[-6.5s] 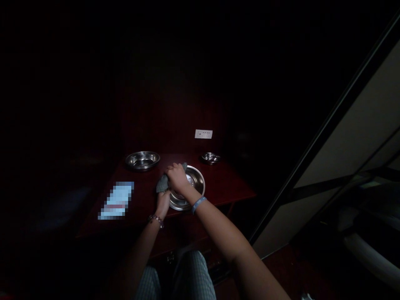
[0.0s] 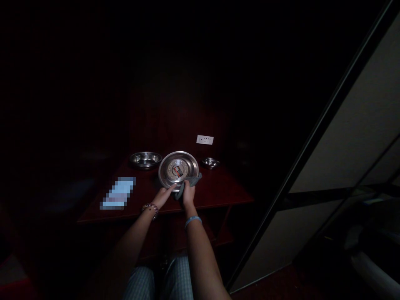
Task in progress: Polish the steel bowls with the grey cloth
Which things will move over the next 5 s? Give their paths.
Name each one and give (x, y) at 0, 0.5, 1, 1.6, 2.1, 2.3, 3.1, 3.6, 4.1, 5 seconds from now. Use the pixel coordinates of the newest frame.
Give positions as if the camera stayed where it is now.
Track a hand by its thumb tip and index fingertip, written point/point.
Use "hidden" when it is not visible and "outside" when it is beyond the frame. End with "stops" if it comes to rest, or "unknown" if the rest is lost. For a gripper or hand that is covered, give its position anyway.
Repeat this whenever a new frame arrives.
left hand: (174, 182)/(176, 182) (176, 184)/(175, 184) (179, 185)/(177, 182) (172, 181)/(174, 181) (171, 182)/(174, 181) (170, 182)/(173, 180) stops

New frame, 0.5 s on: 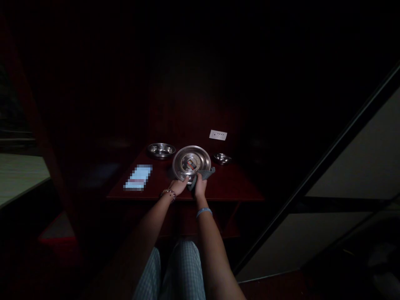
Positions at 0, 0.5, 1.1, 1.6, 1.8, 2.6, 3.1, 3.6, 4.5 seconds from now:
left hand: (188, 177)/(187, 177) (191, 177)/(189, 175) (185, 173)/(187, 173) (184, 174)/(186, 173) stops

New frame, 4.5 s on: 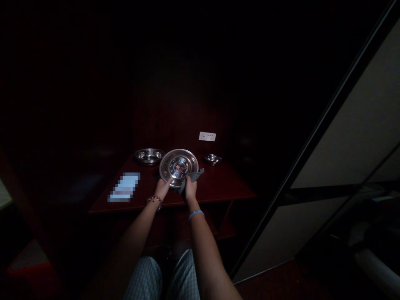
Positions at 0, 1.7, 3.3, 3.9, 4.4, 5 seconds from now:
left hand: (175, 175)/(174, 175) (165, 168)/(172, 168) (161, 169)/(171, 168) (163, 167)/(171, 170) (174, 172)/(175, 173) (177, 177)/(174, 174)

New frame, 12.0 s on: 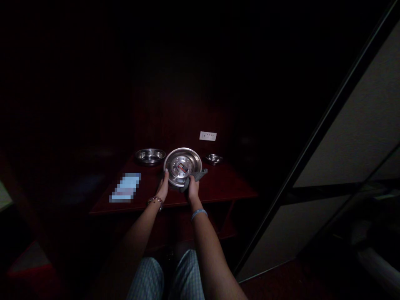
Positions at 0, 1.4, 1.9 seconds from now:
left hand: (168, 168)/(174, 170) (174, 177)/(176, 174) (176, 176)/(176, 173)

